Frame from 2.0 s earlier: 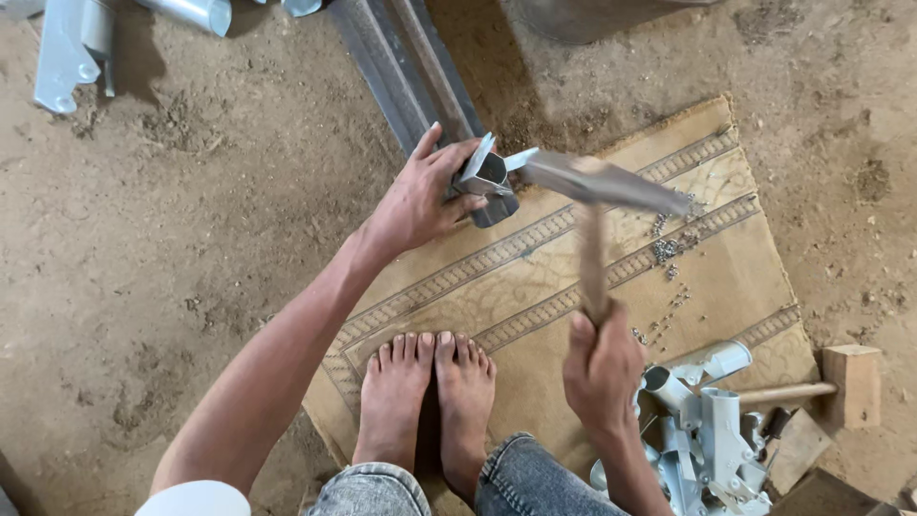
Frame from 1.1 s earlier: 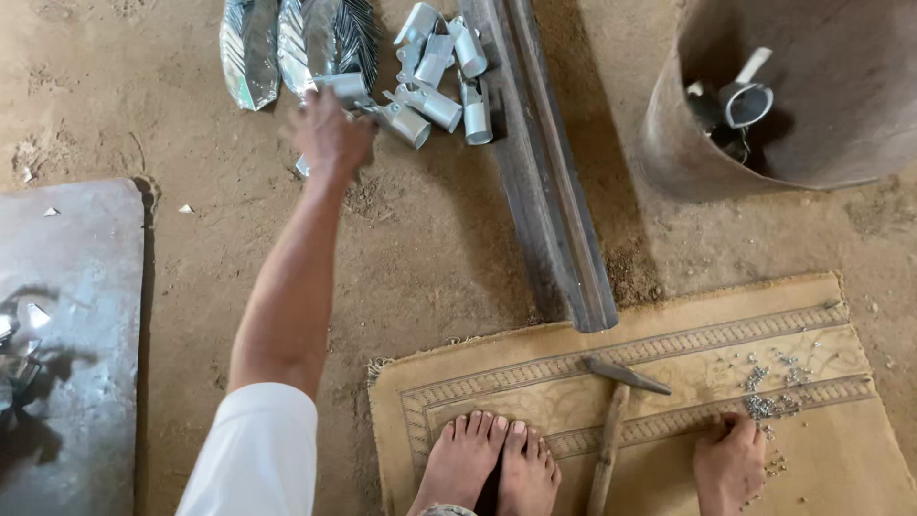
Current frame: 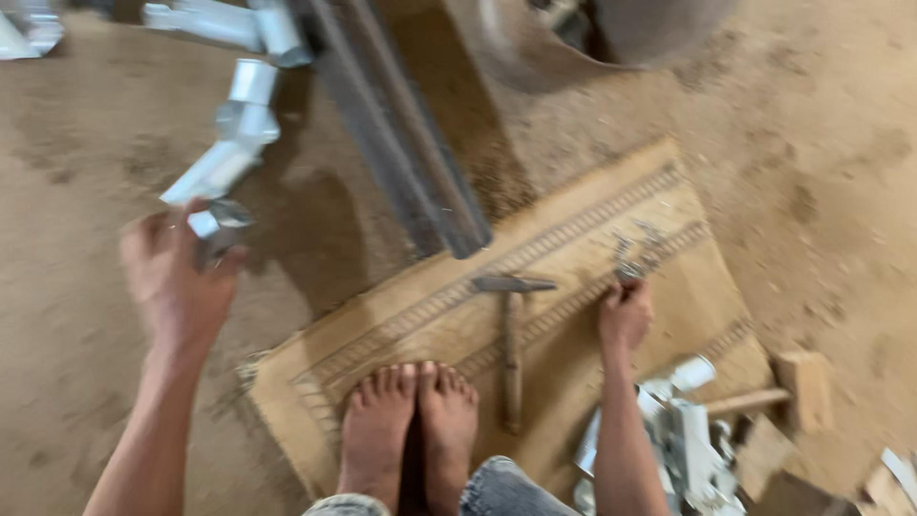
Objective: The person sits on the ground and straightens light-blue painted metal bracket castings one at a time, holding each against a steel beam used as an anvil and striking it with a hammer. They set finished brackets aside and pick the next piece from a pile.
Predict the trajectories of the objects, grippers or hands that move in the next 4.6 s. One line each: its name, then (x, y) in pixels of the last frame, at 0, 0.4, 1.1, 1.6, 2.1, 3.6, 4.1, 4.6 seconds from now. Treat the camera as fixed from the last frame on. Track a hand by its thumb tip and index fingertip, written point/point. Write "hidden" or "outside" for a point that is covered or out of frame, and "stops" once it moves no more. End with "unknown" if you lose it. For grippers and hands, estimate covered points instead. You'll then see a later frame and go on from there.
metal hammer with wooden handle: (513, 337) (513, 337) (513, 337) (513, 337) (513, 337) (601, 377) (514, 307) (538, 323)
light-blue metal bracket: (216, 229) (416, 293) (435, 290) (418, 296) (464, 345) (453, 272) stops
left hand: (240, 256)/(201, 206) (421, 297)/(407, 248) (440, 296)/(423, 254) (422, 305)/(406, 265) (468, 352)/(457, 315) (457, 276)/(438, 241) stops
right hand: (616, 276)/(625, 278) (634, 278)/(642, 280) (545, 286)/(542, 279) (451, 237)/(451, 223) (500, 287)/(462, 303) (564, 416)/(557, 405) (551, 400)/(555, 397) (564, 401)/(573, 399)

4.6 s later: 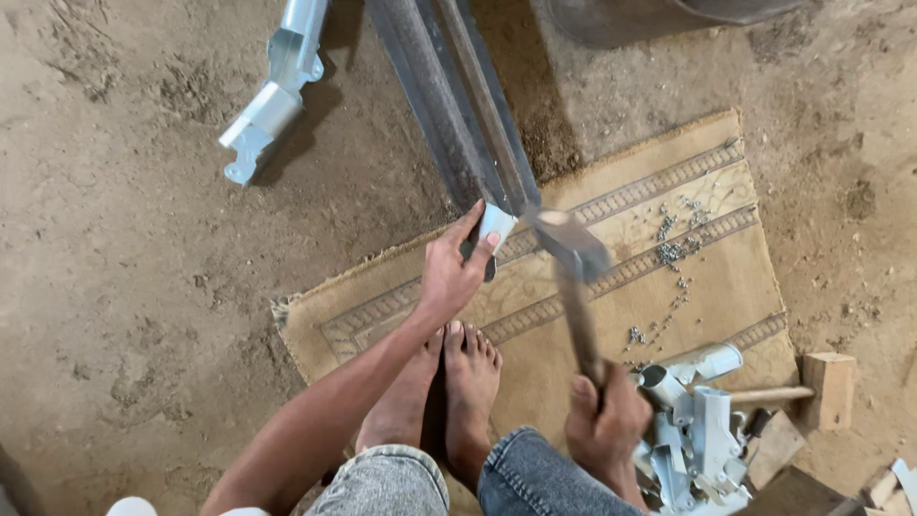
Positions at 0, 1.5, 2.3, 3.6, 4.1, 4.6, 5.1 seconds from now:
metal hammer with wooden handle: (573, 294) (559, 301) (559, 301) (559, 301) (553, 310) (562, 258) (594, 267)
light-blue metal bracket: (494, 232) (486, 304) (429, 386) (452, 233) (459, 232) stops
left hand: (493, 238)/(478, 203) (518, 324)/(495, 263) (483, 330)/(484, 348) (478, 231)/(481, 208) (472, 252)/(476, 214) stops
right hand: (591, 374)/(599, 373) (508, 334)/(515, 316) (476, 392)/(481, 401) (518, 216)/(520, 207) (555, 346)/(573, 343) (575, 333)/(585, 329) (600, 338)/(613, 335)

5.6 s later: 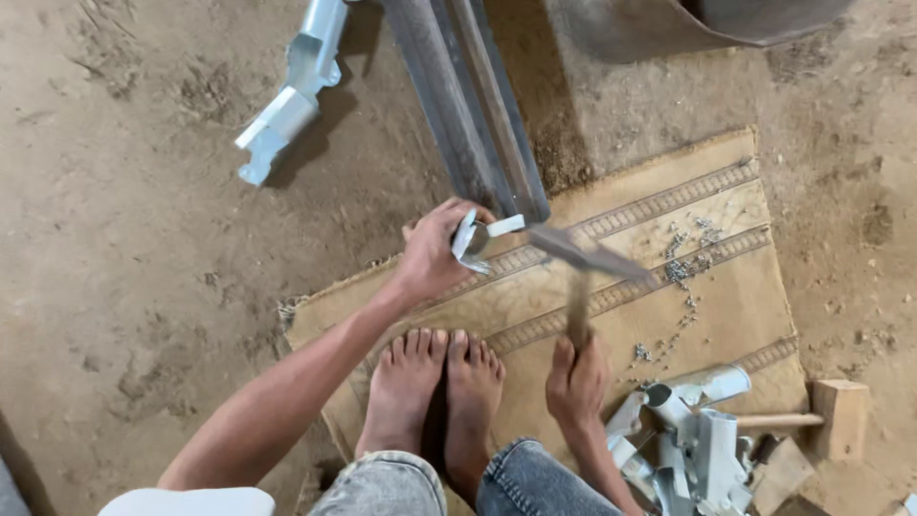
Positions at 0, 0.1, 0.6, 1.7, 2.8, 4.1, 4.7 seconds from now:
light-blue metal bracket: (476, 239) (533, 187) outside hidden hidden hidden hidden
light-blue metal bracket: (275, 132) (275, 132) (294, 106) (452, 272) (517, 373) (481, 260) (475, 259)
left hand: (492, 254)/(497, 218) (560, 208)/(558, 154) (324, 119)/(270, 53) (468, 277)/(442, 241) (525, 376)/(525, 347) (486, 268)/(481, 223) (479, 264)/(471, 224)
right hand: (561, 338)/(564, 336) (548, 342)/(556, 346) (650, 286)/(662, 287) (666, 340)/(659, 338) (535, 335)/(535, 333) (652, 273)/(674, 259) (688, 289)/(692, 294)

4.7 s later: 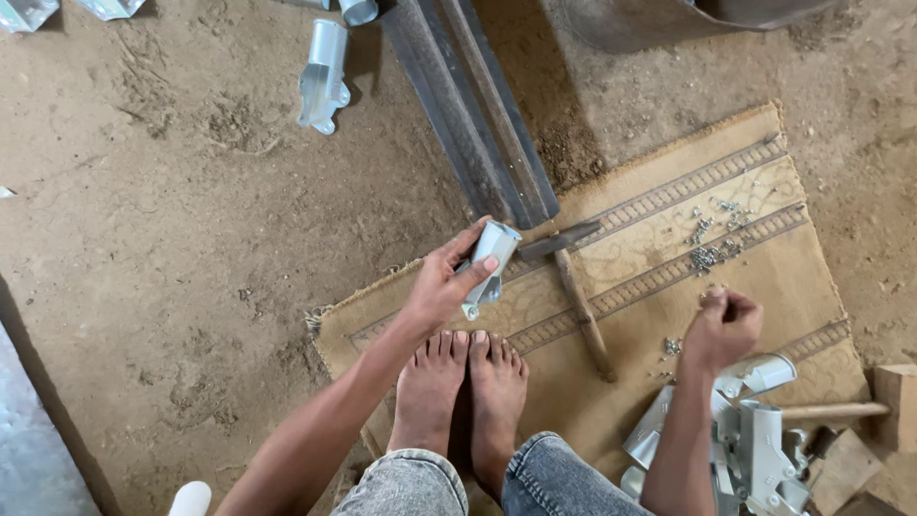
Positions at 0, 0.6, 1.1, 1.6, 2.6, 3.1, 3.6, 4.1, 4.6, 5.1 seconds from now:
metal hammer with wooden handle: (576, 294) (576, 294) (568, 276) (660, 330) (771, 340) (595, 307) (586, 302) stops
light-blue metal bracket: (489, 262) (479, 279) (510, 260) (512, 258) (519, 253) (522, 253) (512, 307) (486, 348) (494, 380) (481, 246)
left hand: (493, 267)/(485, 227) (483, 278)/(476, 240) (517, 256)/(504, 220) (518, 251)/(507, 214) (526, 242)/(513, 202) (524, 237)/(514, 202) (539, 330)/(526, 268) (518, 317)/(492, 276) (487, 401)/(515, 328) (493, 263)/(494, 224)
right hand: (719, 278)/(723, 283) (524, 219)/(524, 209) (570, 300)/(601, 282) (624, 387)/(621, 380) (692, 391)/(701, 377) (553, 350)/(568, 339) (535, 337)/(538, 317) (518, 363)/(518, 342) (518, 370)/(521, 382) (673, 197)/(680, 201)

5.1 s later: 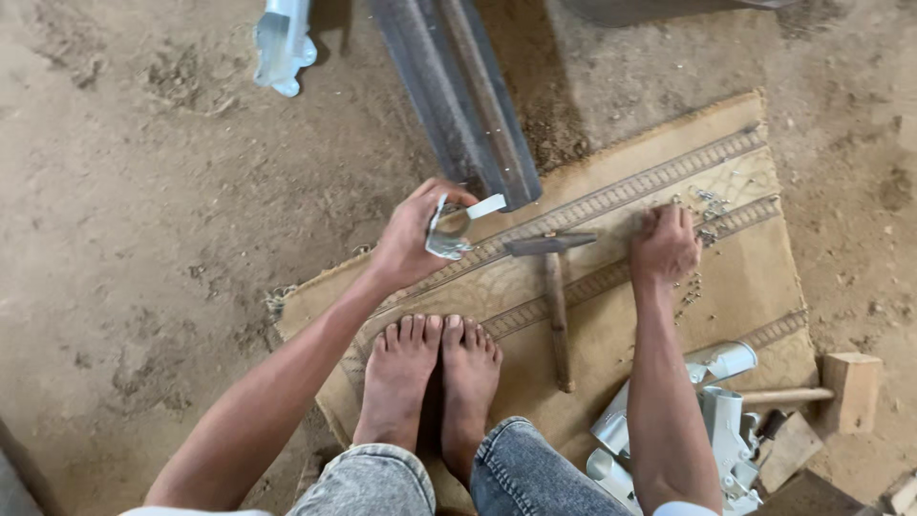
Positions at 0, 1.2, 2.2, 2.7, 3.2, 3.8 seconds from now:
metal hammer with wooden handle: (555, 294) (622, 305) (551, 250) (559, 260) (554, 242) (554, 242)
light-blue metal bracket: (454, 226) (464, 214) (465, 209) (465, 210) outside hidden
light-blue metal bracket: (282, 43) (282, 43) (282, 43) (282, 43) (350, 133) (408, 209)
right hand: (651, 184)/(657, 188) (588, 362)/(586, 356) (572, 337)/(582, 330) (568, 328)/(575, 323) (650, 273)/(666, 271) (638, 321)/(645, 319)

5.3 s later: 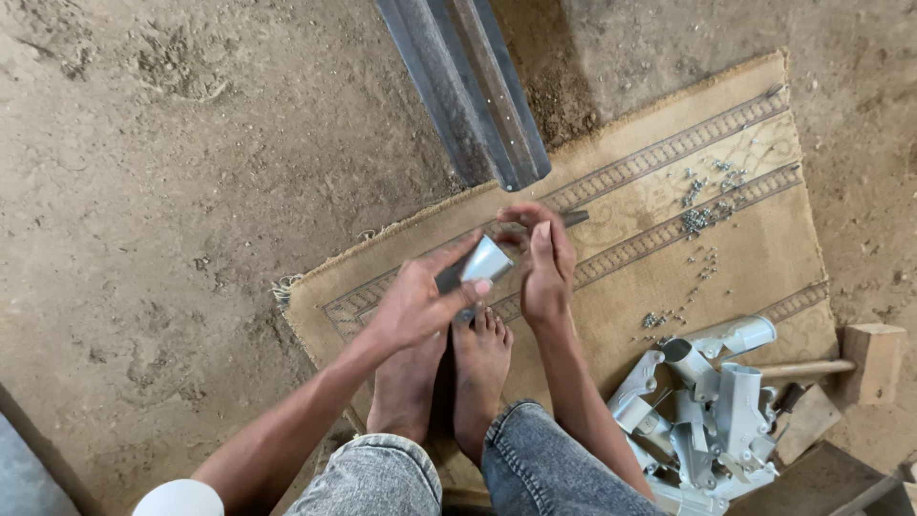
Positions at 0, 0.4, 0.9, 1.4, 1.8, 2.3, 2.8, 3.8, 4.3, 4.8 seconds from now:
metal hammer with wooden handle: (570, 221) (570, 221) (570, 221) (568, 274) (667, 337) (575, 235) (604, 260) (635, 243) (581, 269) (571, 260)
light-blue metal bracket: (481, 269) (491, 303) (476, 268) (492, 212) (497, 209) (498, 208) (500, 205) (501, 204) (502, 206) (490, 273)
left hand: (487, 292)/(477, 236) (498, 318)/(493, 275) (485, 286)/(480, 231) (504, 223)/(488, 170) (508, 221)/(493, 167) (513, 221)/(495, 165) (513, 218)/(496, 161) (518, 212)/(499, 154) (514, 217)/(497, 164) (517, 290)/(492, 221)
right hand: (540, 207)/(511, 197) (523, 239)/(509, 278) (532, 231)/(514, 234) (581, 316)/(590, 316) (607, 340)/(612, 335) (597, 332)/(613, 317) (616, 329)/(637, 322) (605, 306)/(617, 304) (577, 307)/(591, 299) (512, 304)/(519, 284)

